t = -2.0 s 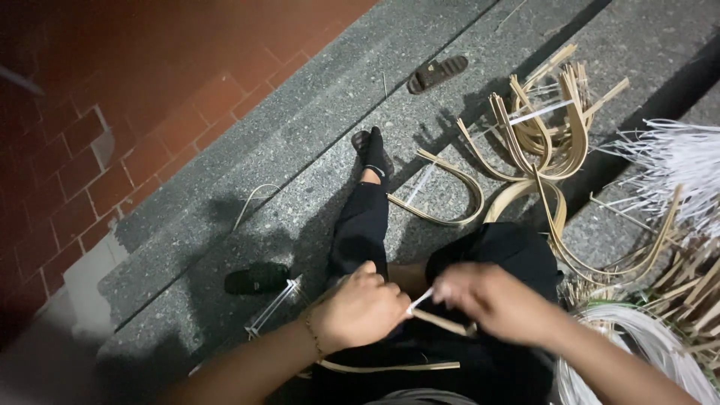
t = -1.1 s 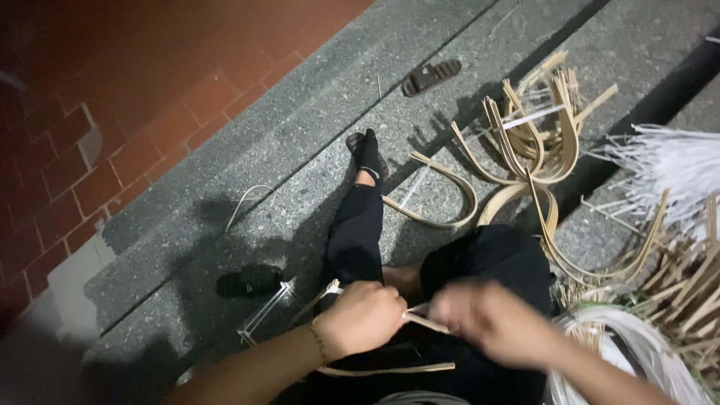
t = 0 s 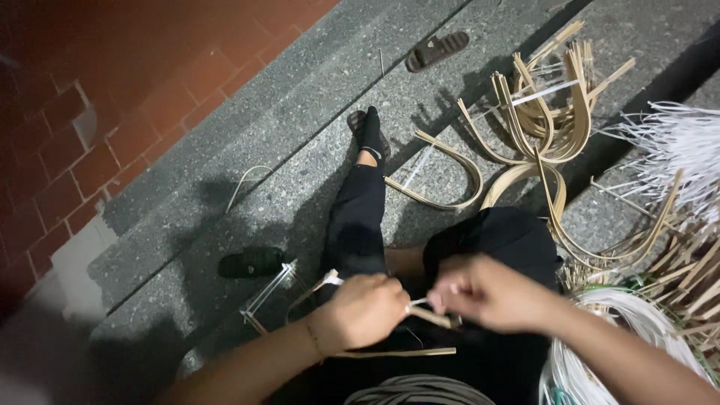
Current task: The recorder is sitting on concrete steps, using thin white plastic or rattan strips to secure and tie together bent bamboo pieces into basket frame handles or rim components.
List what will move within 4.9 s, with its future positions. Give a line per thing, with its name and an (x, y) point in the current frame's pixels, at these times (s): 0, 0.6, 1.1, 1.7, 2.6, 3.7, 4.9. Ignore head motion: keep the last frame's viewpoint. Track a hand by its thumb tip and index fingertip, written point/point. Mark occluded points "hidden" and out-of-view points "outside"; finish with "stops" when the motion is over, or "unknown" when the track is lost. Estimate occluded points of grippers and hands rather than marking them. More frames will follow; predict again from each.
U-shaped bamboo frame with crossbar: (360, 354) (349, 363) (354, 359) (348, 361) (343, 363) (351, 359) (296, 299)
white plastic strip: (419, 301) (414, 331) (415, 321) (428, 323) (412, 337) (420, 318) (461, 343)
left hand: (403, 317)/(394, 311) (408, 318)/(401, 317) (411, 326)/(403, 325) (407, 311)/(396, 307) (409, 316)/(400, 313) (411, 321)/(399, 318) (419, 346)/(415, 344)
right hand: (436, 317)/(440, 328) (424, 351)/(411, 346) (428, 329)/(419, 327) (446, 320)/(432, 323) (429, 363)/(415, 364) (433, 329)/(442, 337) (439, 330)/(426, 333)

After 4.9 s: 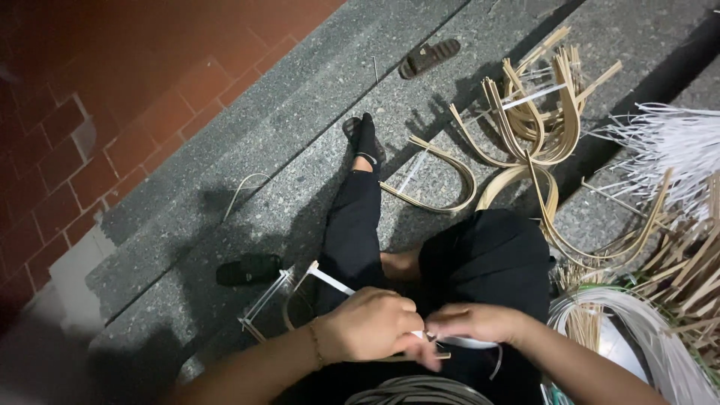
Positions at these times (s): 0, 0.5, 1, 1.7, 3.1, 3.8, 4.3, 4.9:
U-shaped bamboo frame with crossbar: (295, 301) (286, 306) (331, 357) (354, 362) (324, 330) (290, 299) (280, 317) (283, 311)
white plastic strip: (461, 342) (421, 326) (425, 289) (379, 239) (370, 273) (408, 253) (418, 280) (404, 330)
left hand: (418, 346)/(415, 344) (417, 333)/(411, 327) (415, 316)/(415, 307) (401, 276)/(407, 274) (414, 286)/(409, 281) (418, 293)/(416, 290) (404, 297)/(405, 292) (410, 298)/(411, 295)
right hand: (439, 330)/(426, 333) (430, 338)/(426, 345) (435, 285)/(430, 279) (423, 304)/(417, 288) (423, 301)/(415, 273) (410, 264)/(406, 263) (405, 309)/(407, 306) (431, 340)/(412, 326)

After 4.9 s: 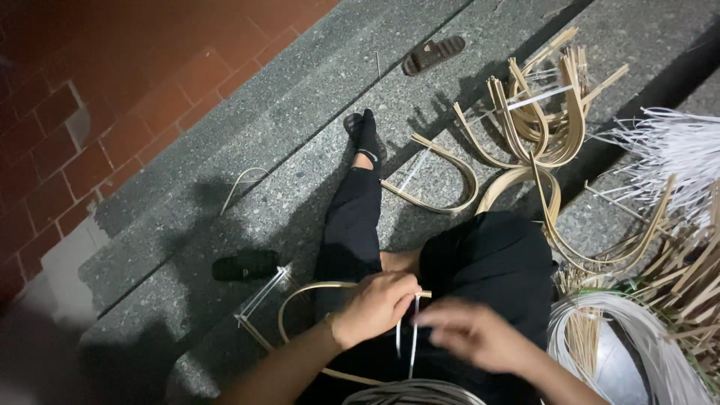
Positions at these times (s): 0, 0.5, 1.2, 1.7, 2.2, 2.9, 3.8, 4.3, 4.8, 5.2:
white plastic strip: (407, 326) (464, 266) (428, 270) (432, 311) (428, 297) (438, 290) (423, 310) (425, 309) (431, 301) (417, 314)
left hand: (414, 294)/(415, 291) (417, 303)/(426, 300) (436, 316)/(435, 307) (424, 297)/(428, 293) (427, 321)/(426, 315) (425, 323)/(425, 317) (416, 304)/(418, 302) (430, 309)/(420, 302) (431, 312)/(427, 307) (417, 303)/(423, 296)
right hand: (434, 336)/(415, 322) (456, 280)/(443, 291) (422, 288)/(425, 302) (442, 340)/(441, 331) (440, 310)/(421, 303) (450, 283)/(438, 291) (445, 314)/(442, 302) (437, 314)/(438, 301) (430, 300)/(427, 298) (436, 317)/(420, 303)

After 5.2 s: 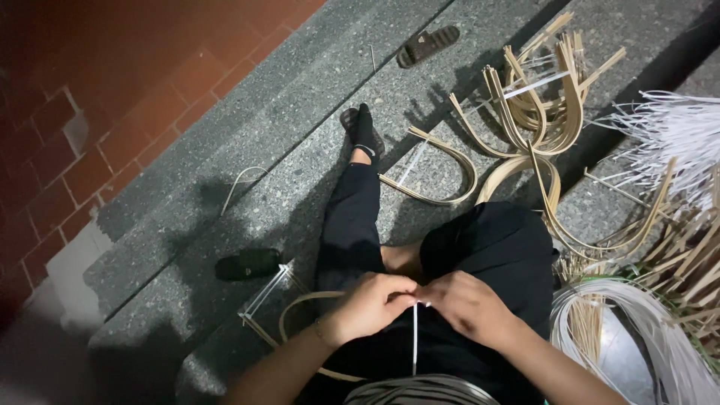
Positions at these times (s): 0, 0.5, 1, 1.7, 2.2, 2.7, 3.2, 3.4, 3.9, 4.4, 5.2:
U-shaped bamboo frame with crossbar: (285, 313) (283, 316) (283, 326) (383, 352) (399, 339) (380, 202) (380, 263) (365, 213) (353, 214) (438, 317) (410, 326)
white plastic strip: (416, 309) (412, 313) (418, 316) (411, 241) (409, 227) (395, 178) (459, 268) (481, 267) (482, 272) (448, 201) (383, 194)
green-handled scissors: hidden hidden hidden hidden (557, 389) (552, 375) (587, 404) (580, 398) (537, 372) hidden hidden
left hand: (416, 299)/(421, 292) (404, 305)/(415, 301) (421, 325)/(422, 309) (351, 222)/(368, 211) (341, 226)/(354, 209) (355, 215)/(360, 197) (437, 276)/(439, 265) (461, 303)/(457, 289) (469, 320)/(460, 311) (374, 202)/(386, 184) (337, 243)/(336, 226)
right hand: (435, 312)/(419, 299) (415, 311)/(412, 308) (416, 284)/(427, 318) (470, 258)/(425, 272) (534, 271)/(511, 269) (558, 398)/(570, 378) outside/(606, 399) outside/(593, 381) (540, 404)/(558, 366) unknown

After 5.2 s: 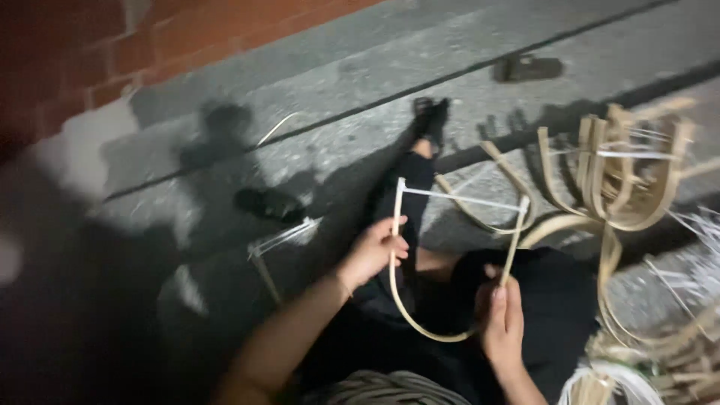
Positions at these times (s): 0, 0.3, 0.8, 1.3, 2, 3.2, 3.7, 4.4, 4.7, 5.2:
U-shaped bamboo frame with crossbar: (441, 337) (297, 276) (296, 288) hidden hidden (307, 279) stops
white plastic strip: (461, 198) (277, 184) (290, 231) hidden hidden hidden hidden hidden hidden hidden
bent bamboo strip: hidden hidden hidden (515, 293) hidden (355, 282) stops
short bamboo crosspiece: hidden hidden hidden hidden outside (516, 331) (498, 335) (478, 335) (472, 334) (480, 344)
left hand: (388, 224)/(393, 206) (258, 228)/(257, 222) (290, 245)/(280, 244) (437, 231)/(444, 233) (425, 238)/(429, 230) (461, 260)/(478, 250) (461, 270)/(474, 263) (493, 308)/(500, 305) (490, 312)/(493, 308) (485, 306)/(488, 297)
right hand: (502, 289)/(489, 275) (548, 281)/(552, 267) (598, 328)/(607, 315) (504, 355)/(505, 344) (699, 351)/(701, 347) (526, 324)/(515, 320) (497, 334)/(488, 333) (466, 337)/(463, 340) (462, 334)/(459, 339) (544, 370)/(536, 364)

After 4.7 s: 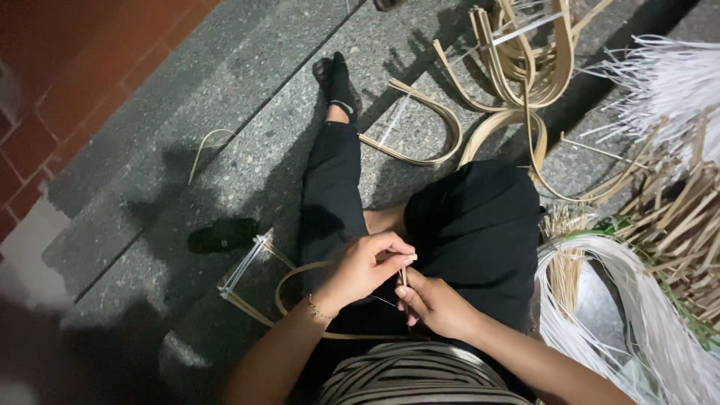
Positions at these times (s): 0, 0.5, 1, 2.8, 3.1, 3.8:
white plastic strip: hidden hidden (539, 277) (461, 207) (408, 205) (400, 255)
left hand: (408, 260)/(412, 254) (400, 258)/(399, 247) (398, 254)/(398, 243) (382, 235)/(381, 228) (381, 234)/(380, 227) (397, 240)/(396, 233)
right hand: (399, 290)/(401, 294) (488, 283)/(482, 279) (532, 282)/(536, 284) unknown

